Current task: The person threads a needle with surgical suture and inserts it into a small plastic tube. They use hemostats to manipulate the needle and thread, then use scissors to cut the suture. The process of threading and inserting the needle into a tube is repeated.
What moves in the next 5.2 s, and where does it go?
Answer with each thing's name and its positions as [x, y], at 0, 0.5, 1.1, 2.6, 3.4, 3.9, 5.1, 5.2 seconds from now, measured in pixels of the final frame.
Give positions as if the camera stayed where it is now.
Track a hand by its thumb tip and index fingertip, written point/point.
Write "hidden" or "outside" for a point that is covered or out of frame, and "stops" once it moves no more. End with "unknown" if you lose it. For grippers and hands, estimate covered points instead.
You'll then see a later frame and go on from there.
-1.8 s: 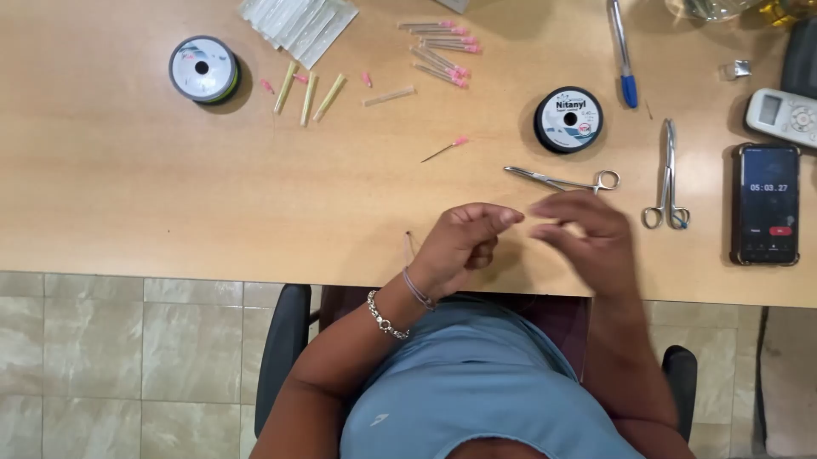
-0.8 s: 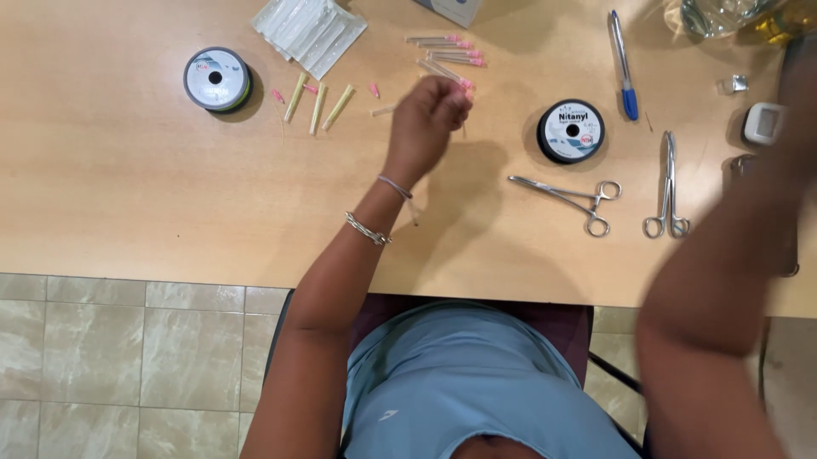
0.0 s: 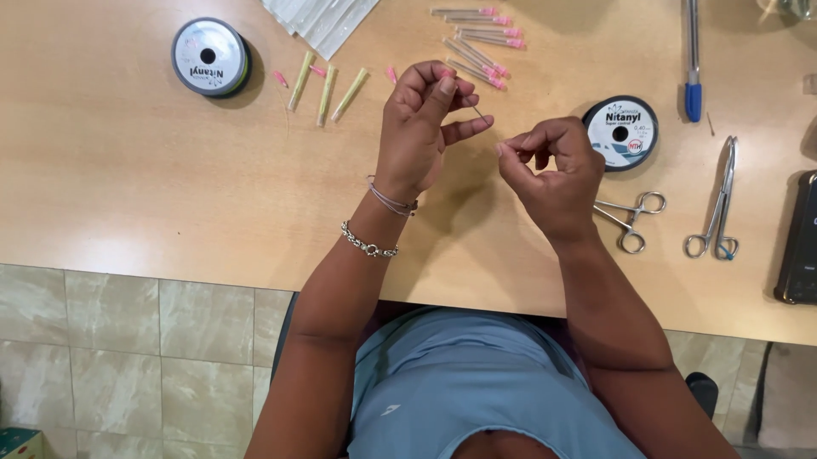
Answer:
needle with pink hub: [467, 99] [469, 103] [474, 107] [452, 94] [521, 163] [514, 157] [523, 174] [521, 172]
thin yellowish suture thread: [499, 140] [495, 142] [496, 139] [493, 152] hidden hidden [542, 143] [545, 134]
left hand: [451, 80]/[450, 79] [456, 83]/[454, 84] [461, 87]/[459, 87] [427, 73]/[426, 71] [520, 145]/[524, 137] [515, 136]/[517, 130] [522, 156]/[529, 144] [521, 155]/[527, 144]
right hand: [505, 145]/[531, 145] [501, 147]/[528, 143] [498, 143]/[528, 142] [497, 145]/[511, 148] [528, 125]/[525, 112] outside [545, 128]/[551, 123] [559, 119]/[563, 116]

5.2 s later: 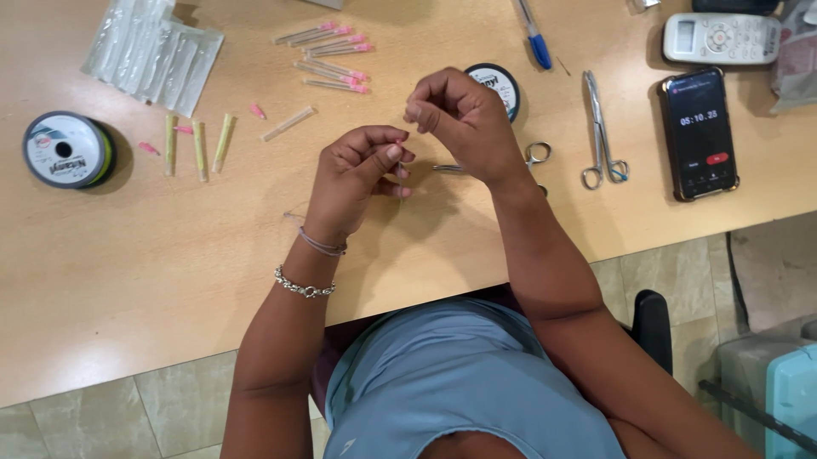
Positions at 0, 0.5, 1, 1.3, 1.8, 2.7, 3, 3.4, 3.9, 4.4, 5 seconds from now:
thin yellowish suture thread: [408, 121] [396, 213] [401, 211] [400, 213] [401, 209] [434, 123] [428, 164] [420, 217] [413, 120] [408, 118] [403, 110]
left hand: [397, 147]/[402, 135] [397, 144]/[401, 134] [401, 148]/[401, 127] [400, 148]/[402, 128] [402, 150]/[402, 130] [404, 150]/[405, 131] [409, 150]/[411, 131] [413, 150]/[415, 130] stops
right hand: [411, 104]/[415, 100] [394, 132]/[394, 124] [403, 115]/[402, 110] [422, 95]/[421, 95] [413, 108]/[413, 108] [403, 124]/[410, 122] [411, 109]/[418, 107] [423, 90]/[431, 92] [452, 63]/[457, 64] [413, 116]/[418, 118] [485, 122]/[491, 95]

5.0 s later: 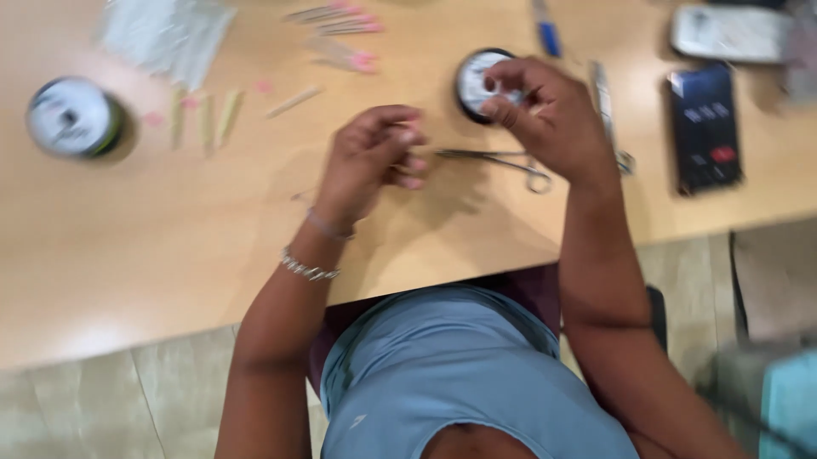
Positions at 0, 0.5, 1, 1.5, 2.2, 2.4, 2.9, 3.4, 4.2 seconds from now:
needle with pink hub: [411, 153] [414, 148] [431, 152] [463, 177] [527, 246] [521, 242] [512, 180] [518, 171] [502, 202]
thin yellowish suture thread: [405, 93] [401, 86] [417, 85] [403, 98] [480, 164] [478, 155] [470, 131] hidden hidden
left hand: [415, 137]/[417, 117] [419, 134]/[420, 117] [435, 138]/[436, 121] [465, 167]/[470, 151] [531, 229]/[535, 212] [521, 218]/[522, 202] [507, 162]/[501, 146] [514, 156]/[508, 139] [500, 183]/[499, 167]
right hand: [486, 107]/[494, 81] [659, 122]/[706, 69] [716, 181]/[758, 152] [694, 175]/[738, 119] [556, 239]/[554, 201] [544, 216]/[546, 188] [536, 218]/[550, 187] [546, 207]/[555, 181] [688, 215]/[719, 184]

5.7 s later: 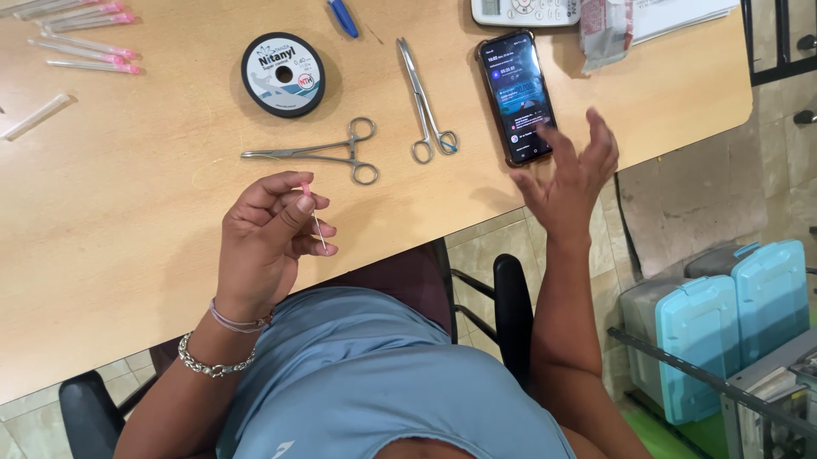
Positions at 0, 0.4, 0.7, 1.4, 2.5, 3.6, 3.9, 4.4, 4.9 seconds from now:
needle with pink hub: [314, 215] [283, 223] [255, 226] [185, 149] [147, 155] [156, 162] stops
thin yellowish suture thread: hidden hidden [188, 114] hidden [84, 97] [83, 101] [78, 99] [69, 96] [71, 91]
left hand: [306, 198]/[308, 178] [272, 204]/[275, 183] [242, 207]/[245, 186] [171, 127]/[177, 102] [130, 142]/[144, 120] [136, 144]/[151, 121] [150, 152]/[150, 137] [149, 150]/[149, 133] [142, 148]/[148, 127]
right hand: [508, 179]/[542, 129] [512, 176]/[556, 124] [503, 179]/[542, 131] [336, 141]/[338, 133] [132, 98]/[143, 99] [130, 114]/[143, 109] [129, 114]/[139, 108] [126, 107]/[143, 104] [145, 117]/[152, 106]

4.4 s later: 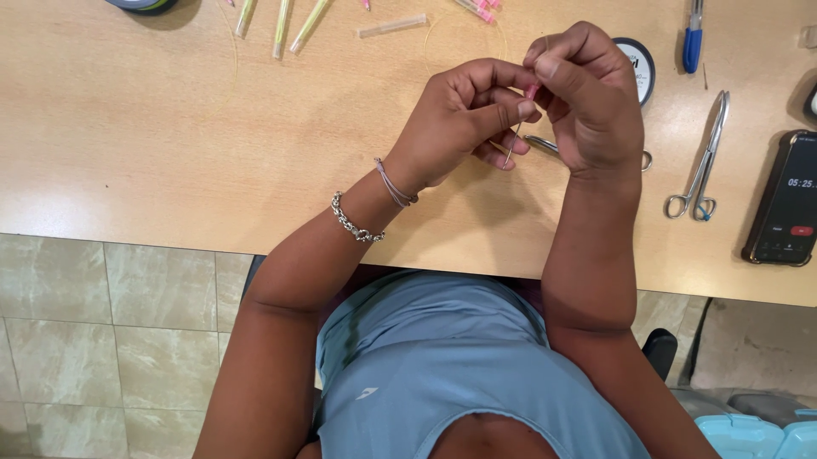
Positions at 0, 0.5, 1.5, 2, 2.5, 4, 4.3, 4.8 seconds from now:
needle with pink hub: [520, 122] [517, 124] [519, 123] [512, 106] [504, 99] [521, 39] stops
thin yellowish suture thread: [498, 31] [497, 26] [499, 25] [517, 40] [535, 55] hidden hidden hidden
curved steel hemostat: [585, 157] [585, 157] [585, 157] [585, 157] [589, 163] [497, 102] [498, 100] [487, 96]
left hand: [531, 109]/[534, 92] [528, 104]/[534, 86] [529, 106]/[535, 88] [521, 95]/[521, 73] [521, 84]/[507, 68] [493, 50]/[474, 45] [493, 50]/[478, 34] [486, 40]/[485, 41]
right hand: [540, 63]/[550, 65] [533, 74]/[549, 68] [544, 61]/[557, 59] [675, 81]/[674, 67] [625, 207]/[620, 171] [457, 174]/[475, 162] [458, 166]/[483, 158] [449, 157]/[486, 150]

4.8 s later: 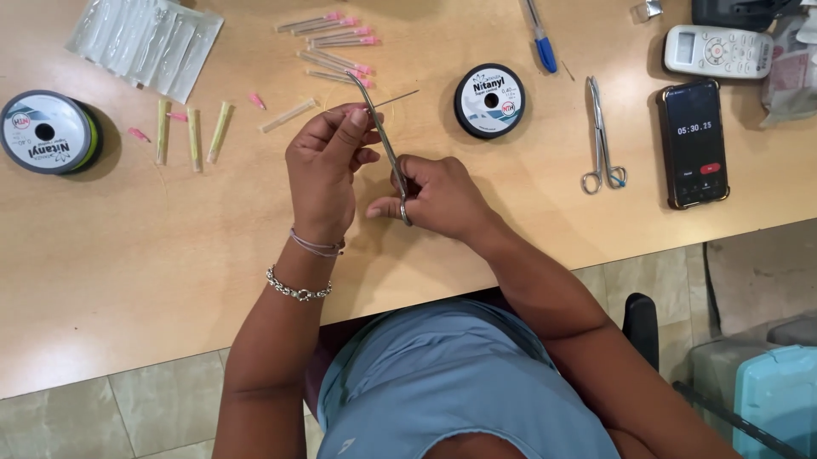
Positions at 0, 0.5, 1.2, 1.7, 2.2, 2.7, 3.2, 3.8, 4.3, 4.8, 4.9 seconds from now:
needle with pink hub: [388, 101] [382, 113] [391, 117] [397, 124] [355, 92] [429, 148] [496, 125] [521, 82] [540, 47] [399, 135] hidden
thin yellowish suture thread: hidden hidden [326, 116] [357, 113] [389, 110] [402, 136] [437, 148] hidden hidden hidden hidden
curved steel hemostat: [388, 148] [389, 157] [397, 161] [399, 163] [449, 214] [451, 207] stops
left hand: [360, 111]/[363, 109] [357, 120]/[368, 121] [363, 125]/[371, 137] [361, 122]/[372, 129] [321, 105]/[339, 105] [392, 136]/[409, 140] [409, 151]/[420, 157] outside [97, 129]/[103, 104] [353, 134]/[342, 121] [405, 160]/[397, 159]
right hand: [371, 209]/[403, 193] [386, 231]/[405, 217] [388, 231]/[418, 212] [383, 235]/[406, 206] [481, 251]/[474, 196] [436, 173]/[445, 146] [461, 128]/[468, 130] [658, 16]/[660, 8] [512, 51]/[516, 54] [421, 135]/[419, 136] [416, 151]/[420, 144]

